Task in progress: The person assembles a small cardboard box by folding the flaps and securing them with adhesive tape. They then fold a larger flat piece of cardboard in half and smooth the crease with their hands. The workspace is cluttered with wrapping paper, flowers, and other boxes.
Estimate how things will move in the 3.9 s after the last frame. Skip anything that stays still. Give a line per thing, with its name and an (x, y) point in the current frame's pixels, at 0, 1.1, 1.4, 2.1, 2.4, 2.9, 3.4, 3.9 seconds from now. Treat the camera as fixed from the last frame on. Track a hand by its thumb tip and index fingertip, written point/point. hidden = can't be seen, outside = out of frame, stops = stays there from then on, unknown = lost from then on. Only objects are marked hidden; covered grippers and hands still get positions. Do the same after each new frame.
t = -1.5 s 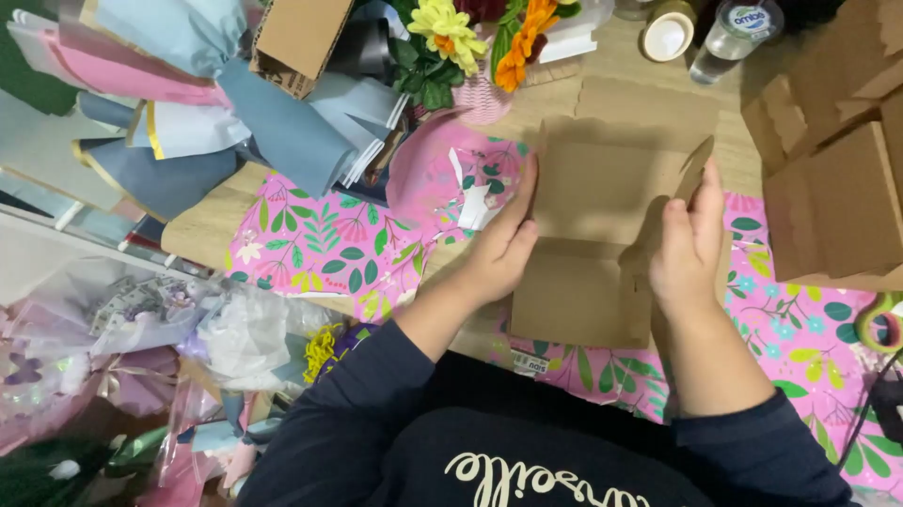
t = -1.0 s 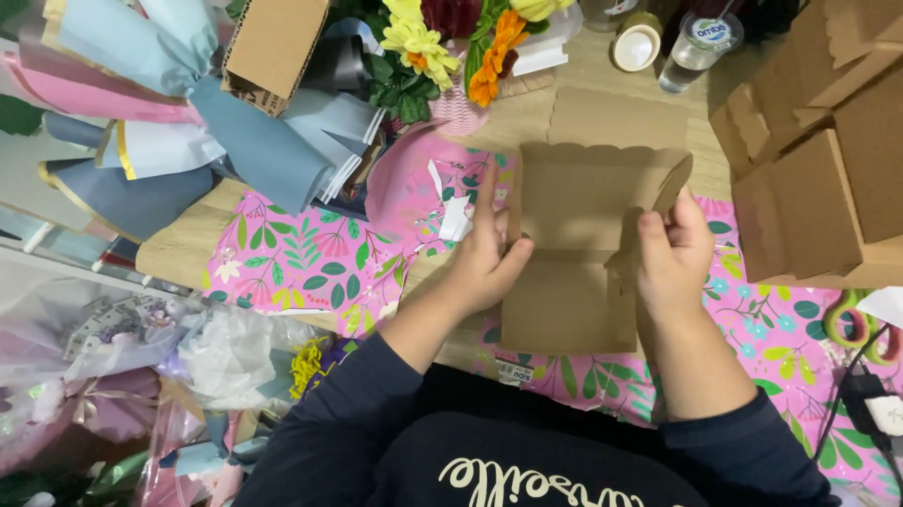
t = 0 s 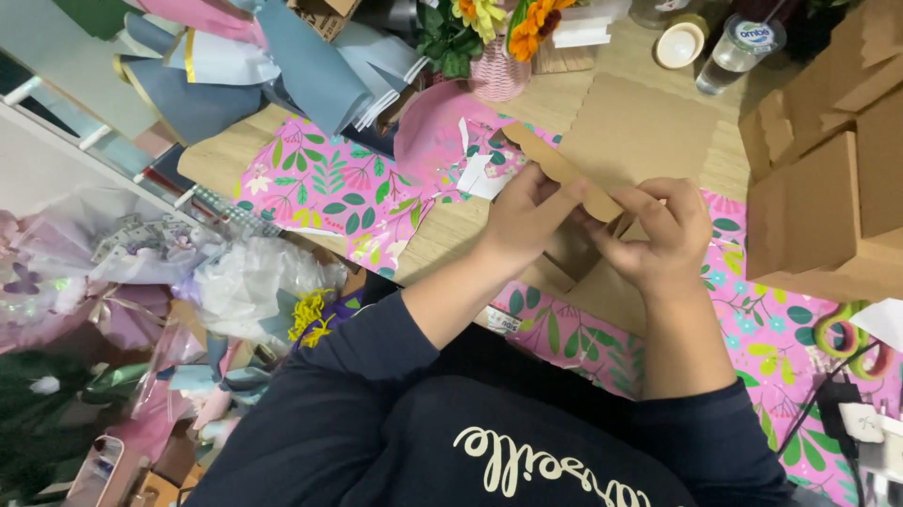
small brown cardboard box with scalloped lid: (567, 204) (549, 169) (550, 168) (558, 157) (583, 145) (607, 143) (602, 144) (612, 146)
left hand: (587, 180)/(576, 177) (604, 198)/(605, 193) (610, 199)/(608, 196) (611, 193)/(609, 199) (617, 194)/(613, 192) (636, 193)/(638, 193) (622, 194)/(627, 190) (627, 193)/(641, 189)
right hand: (598, 199)/(621, 197) (623, 203)/(625, 198) (629, 197)/(631, 198) (622, 204)/(630, 203) (624, 204)/(635, 208) (644, 201)/(645, 207) (637, 203)/(647, 208) (636, 194)/(655, 205)

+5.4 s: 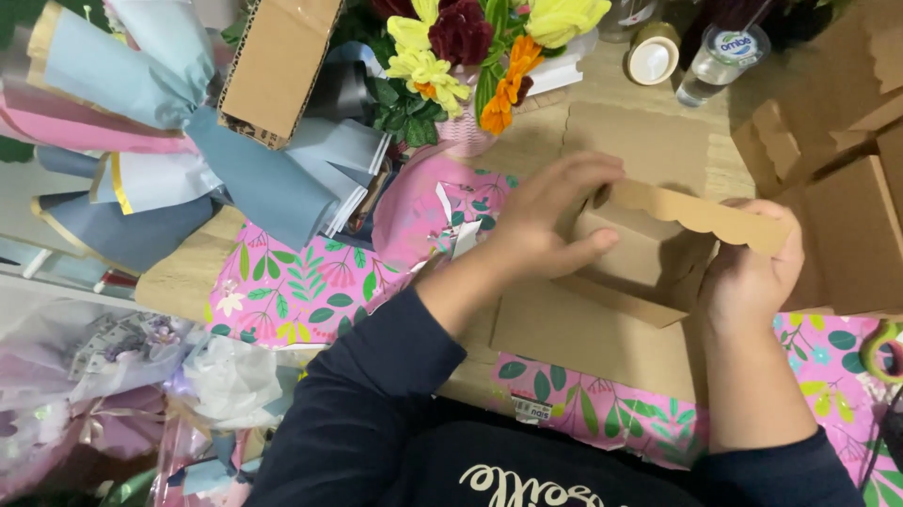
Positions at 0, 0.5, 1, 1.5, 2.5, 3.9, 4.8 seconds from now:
small brown cardboard box with scalloped lid: (656, 246) (651, 244) (671, 201) (684, 197) (684, 190) (668, 181) (660, 180)
left hand: (612, 233)/(619, 176) (596, 206)/(578, 198) (618, 225)/(604, 212) (619, 236)/(624, 220) (625, 235)/(630, 230) (639, 246)/(635, 233) (644, 255)/(631, 247)
right hand: (739, 223)/(740, 220) (759, 217)/(763, 238) (619, 229)/(652, 255) (629, 238)/(632, 242) (629, 242)/(633, 237) (643, 244)/(638, 241) (645, 250)/(647, 249)

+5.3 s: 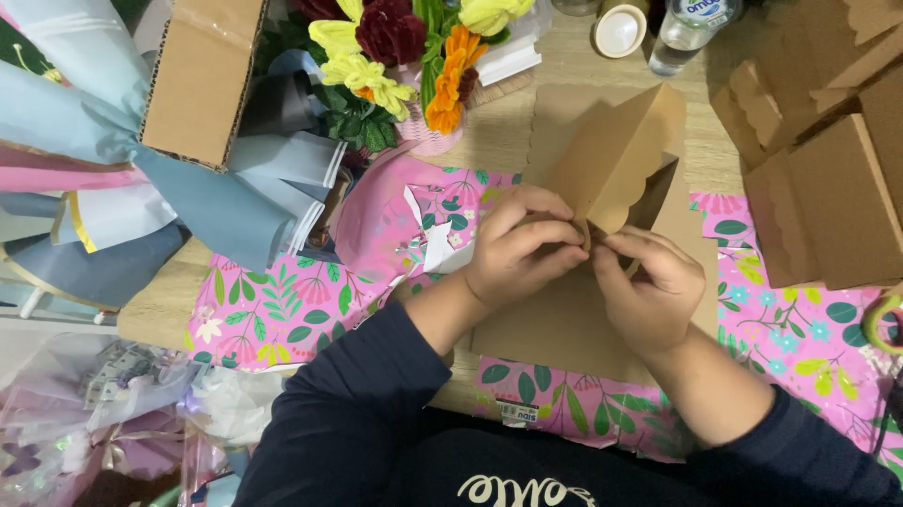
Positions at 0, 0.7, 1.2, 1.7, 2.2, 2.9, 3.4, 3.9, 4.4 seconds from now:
small brown cardboard box with scalloped lid: (621, 169) (618, 167) (629, 174) (637, 178) (637, 167) (631, 170) (638, 173) (669, 172) (633, 175)
left hand: (590, 244)/(580, 238) (592, 249)/(584, 246) (589, 239)/(588, 241) (567, 218)/(570, 222) (578, 229)/(577, 233) (590, 244)/(583, 239) (587, 241)/(582, 237) (585, 245)/(602, 246) (561, 258)/(549, 218)
right hand: (598, 242)/(607, 240) (593, 247)/(613, 241) (599, 248)/(620, 251) (590, 253)/(607, 232) (607, 244)/(610, 239) (609, 243)/(620, 251) (599, 247)/(614, 242) (593, 248)/(643, 235) (620, 243)/(627, 244)

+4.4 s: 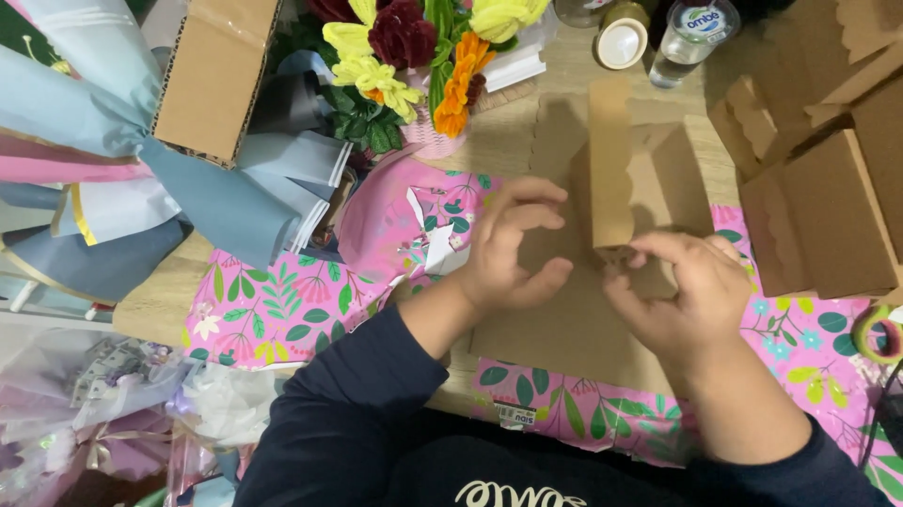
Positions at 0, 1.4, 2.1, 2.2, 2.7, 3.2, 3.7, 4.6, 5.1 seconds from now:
small brown cardboard box with scalloped lid: (638, 180) (610, 163) (607, 161) (614, 164) (615, 157) (630, 200) (589, 187) (602, 173) (581, 183)
left hand: (567, 259)/(556, 220) (558, 245)/(556, 241) (563, 268)/(555, 252) (561, 262)/(557, 246) (566, 237)/(559, 232) (542, 213)/(551, 192) (527, 188)/(514, 203) (523, 186)/(510, 159) (527, 184)/(519, 172)
right hand: (624, 248)/(631, 248) (580, 239)/(579, 247) (578, 241)/(577, 250) (575, 244)/(573, 247) (590, 226)/(586, 228) (710, 204)/(698, 173) (666, 180)/(657, 171) (656, 195)/(671, 184) (643, 195)/(637, 181)

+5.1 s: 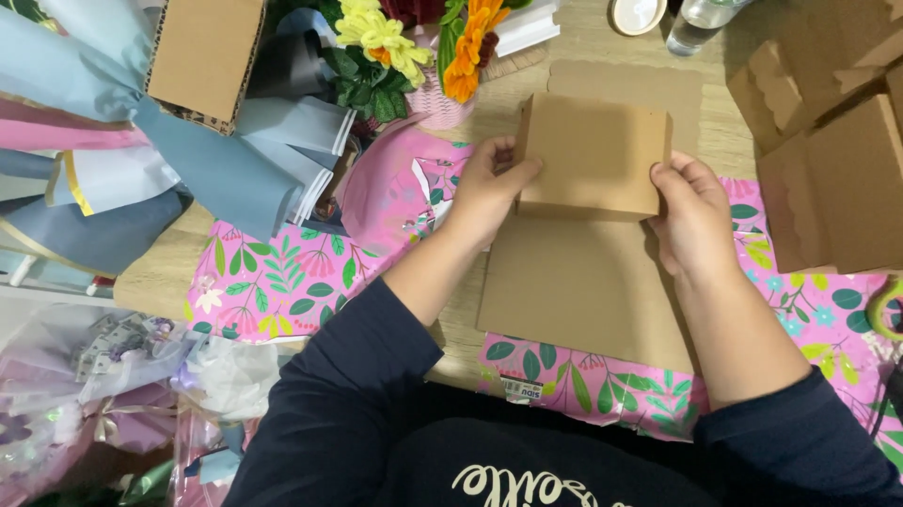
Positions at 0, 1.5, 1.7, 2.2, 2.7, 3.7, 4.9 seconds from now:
small brown cardboard box with scalloped lid: (591, 158) (596, 164) (598, 163) (589, 192) (589, 200) (605, 168) (593, 123)
left hand: (535, 159)/(527, 146) (551, 175)/(542, 134) (543, 167)/(524, 149) (535, 162)/(520, 151) (532, 165)/(533, 168) (531, 198)/(521, 164) (580, 237)/(552, 234)
right hand: (655, 171)/(650, 156) (647, 174)/(651, 167) (648, 172)/(661, 175) (656, 178)/(653, 162) (650, 189)/(668, 140) (730, 199)/(739, 173) (737, 166)/(713, 174)

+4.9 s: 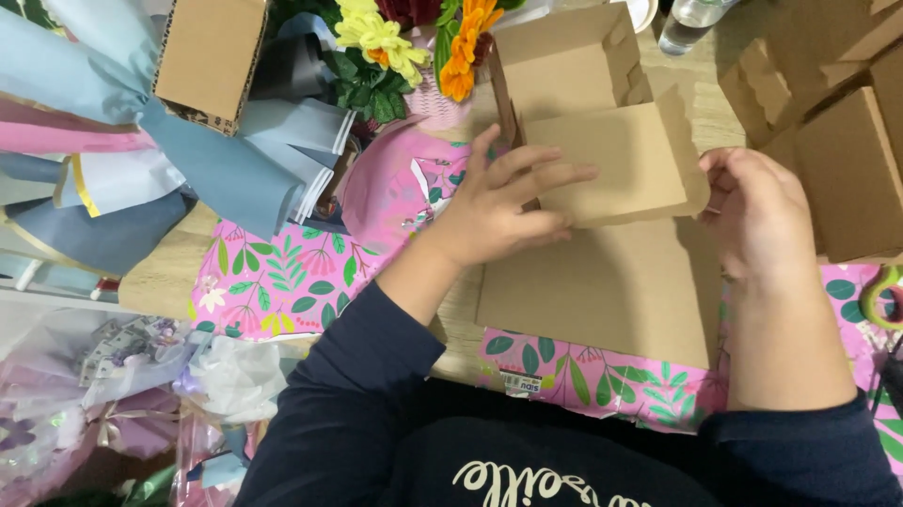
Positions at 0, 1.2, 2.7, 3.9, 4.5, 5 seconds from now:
small brown cardboard box with scalloped lid: (590, 120) (541, 163) (527, 151) (545, 145) stops
left hand: (579, 228)/(551, 226) (601, 277)/(577, 250) (595, 254)/(596, 243) (593, 249)/(595, 240) (590, 252)/(587, 227) (590, 248)/(592, 225)
right hand: (731, 159)/(707, 166) (621, 219)/(622, 252) (626, 227)/(628, 234) (624, 236)/(625, 251) (627, 236)/(623, 247) (625, 238)/(620, 243)

